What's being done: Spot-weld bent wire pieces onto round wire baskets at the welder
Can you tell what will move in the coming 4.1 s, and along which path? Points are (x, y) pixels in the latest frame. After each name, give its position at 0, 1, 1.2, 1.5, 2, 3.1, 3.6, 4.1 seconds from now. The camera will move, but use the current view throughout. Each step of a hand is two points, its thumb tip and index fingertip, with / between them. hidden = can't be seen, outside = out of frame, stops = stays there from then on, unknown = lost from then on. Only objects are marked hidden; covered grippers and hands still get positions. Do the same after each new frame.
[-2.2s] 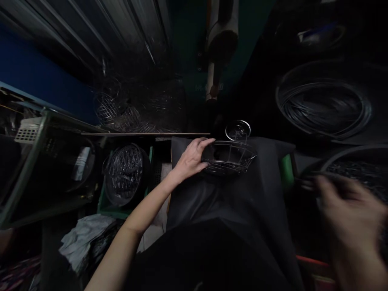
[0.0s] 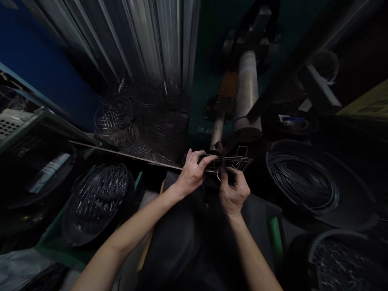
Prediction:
round wire basket with ring: (224, 162) (221, 158) (221, 158) (221, 159) (223, 160) (219, 160) (214, 184) (220, 199)
left hand: (202, 169)/(214, 156) (204, 165)/(214, 154) (204, 164)/(214, 153) (202, 166)/(215, 155) (204, 167)/(214, 157) (204, 167)/(209, 158) (203, 187)/(211, 170) (203, 202)/(203, 177)
right hand: (222, 171)/(222, 170) (221, 167)/(221, 166) (221, 168)/(219, 166) (221, 169)/(219, 168) (221, 169)/(220, 168) (221, 167)/(219, 167) (327, 247)/(328, 248) unknown

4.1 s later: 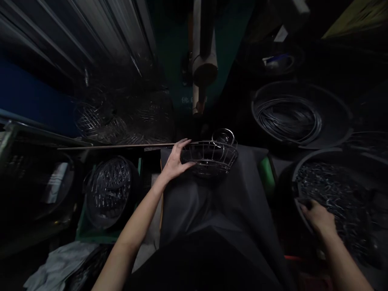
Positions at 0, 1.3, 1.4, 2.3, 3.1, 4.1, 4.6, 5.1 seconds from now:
round wire basket with ring: (209, 156) (212, 155) (209, 149) (202, 132) (201, 126) (201, 120) (201, 120) (208, 153)
small bent wire piece: hidden (229, 169) (219, 160) (204, 135) (203, 128) (201, 122) (201, 124) hidden
left hand: (195, 163)/(190, 142) (195, 162)/(203, 145) (194, 159)/(202, 143) (188, 141)/(197, 128) (189, 135)/(196, 122) (186, 132)/(194, 116) (188, 131)/(190, 118) (203, 159)/(210, 140)

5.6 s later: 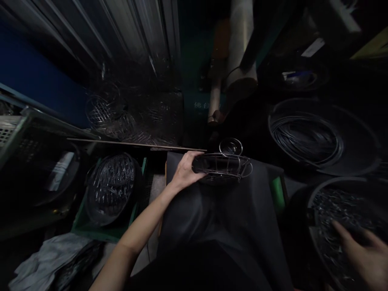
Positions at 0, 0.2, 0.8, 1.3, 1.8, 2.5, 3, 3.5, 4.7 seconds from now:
round wire basket with ring: (221, 166) (219, 159) (214, 142) (215, 131) (215, 128) (216, 152) (221, 164) (215, 150) (213, 133)
small bent wire piece: hidden (263, 188) (217, 145) (219, 136) (218, 133) hidden hidden hidden hidden
left hand: (206, 171)/(204, 152) (209, 167)/(213, 150) (206, 151)/(210, 137) (209, 141)/(212, 127) (209, 137)/(212, 123) (215, 160)/(218, 144) (203, 174)/(200, 152) (202, 157)/(208, 139) (208, 140)/(213, 127)
right hand: (328, 216)/(333, 223) (267, 180)/(269, 181) (217, 147)/(218, 148) (220, 138)/(220, 139) (219, 135)/(221, 135) unknown

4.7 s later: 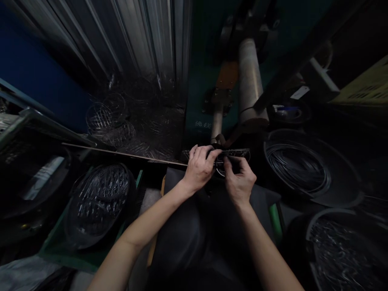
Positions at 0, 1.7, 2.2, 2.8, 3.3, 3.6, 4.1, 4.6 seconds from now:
round wire basket with ring: (219, 157) (223, 189) (219, 170) (218, 163) (218, 161) (220, 158) (221, 156) (220, 154)
small bent wire piece: hidden hidden (311, 231) (232, 171) (227, 166) (223, 162) (224, 160) (223, 158)
left hand: (214, 162)/(219, 151) (203, 194)/(204, 172) (202, 174)/(217, 159) (206, 166)/(217, 155) (207, 165)/(219, 154) (207, 162)/(217, 151) (207, 161)/(218, 149) (208, 160)/(217, 147)

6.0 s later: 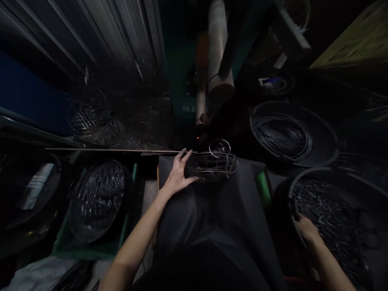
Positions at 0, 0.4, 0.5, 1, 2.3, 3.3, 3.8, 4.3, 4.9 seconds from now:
round wire basket with ring: (210, 165) (210, 163) (212, 159) (204, 150) (204, 134) (206, 134) (208, 168) (211, 168) (203, 149)
left hand: (197, 177)/(191, 152) (192, 171)/(194, 150) (193, 168)/(198, 148) (193, 158)/(205, 145) (194, 145)/(201, 129) (194, 145)/(198, 131) (210, 180)/(217, 160) (199, 175)/(199, 155) (199, 158)/(204, 142)
right hand: (286, 205)/(297, 216) (316, 210)/(330, 221) (315, 198)/(322, 205) (213, 151)/(215, 154) (208, 136)/(209, 137) (254, 153)/(256, 147) unknown

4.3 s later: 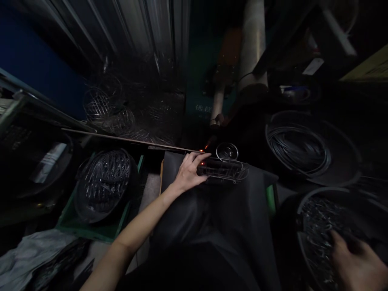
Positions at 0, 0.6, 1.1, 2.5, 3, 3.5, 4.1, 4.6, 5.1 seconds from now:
round wire basket with ring: (220, 169) (214, 148) (216, 141) (217, 131) (215, 165) (219, 166) (216, 173) (216, 170) (214, 150)
small bent wire piece: hidden hidden hidden hidden hidden hidden (260, 211) (230, 173) (218, 154)
left hand: (206, 174)/(209, 153) (209, 157)/(217, 141) (209, 151)/(214, 134) (212, 139)/(213, 124) (219, 169)/(225, 149) (206, 173)/(204, 149) (216, 180)/(219, 158) (214, 177)/(221, 159) (206, 159)/(213, 142)
right hand: (328, 223)/(327, 222) (226, 151)/(227, 154) (221, 147)/(222, 147) (221, 138)/(221, 137) unknown

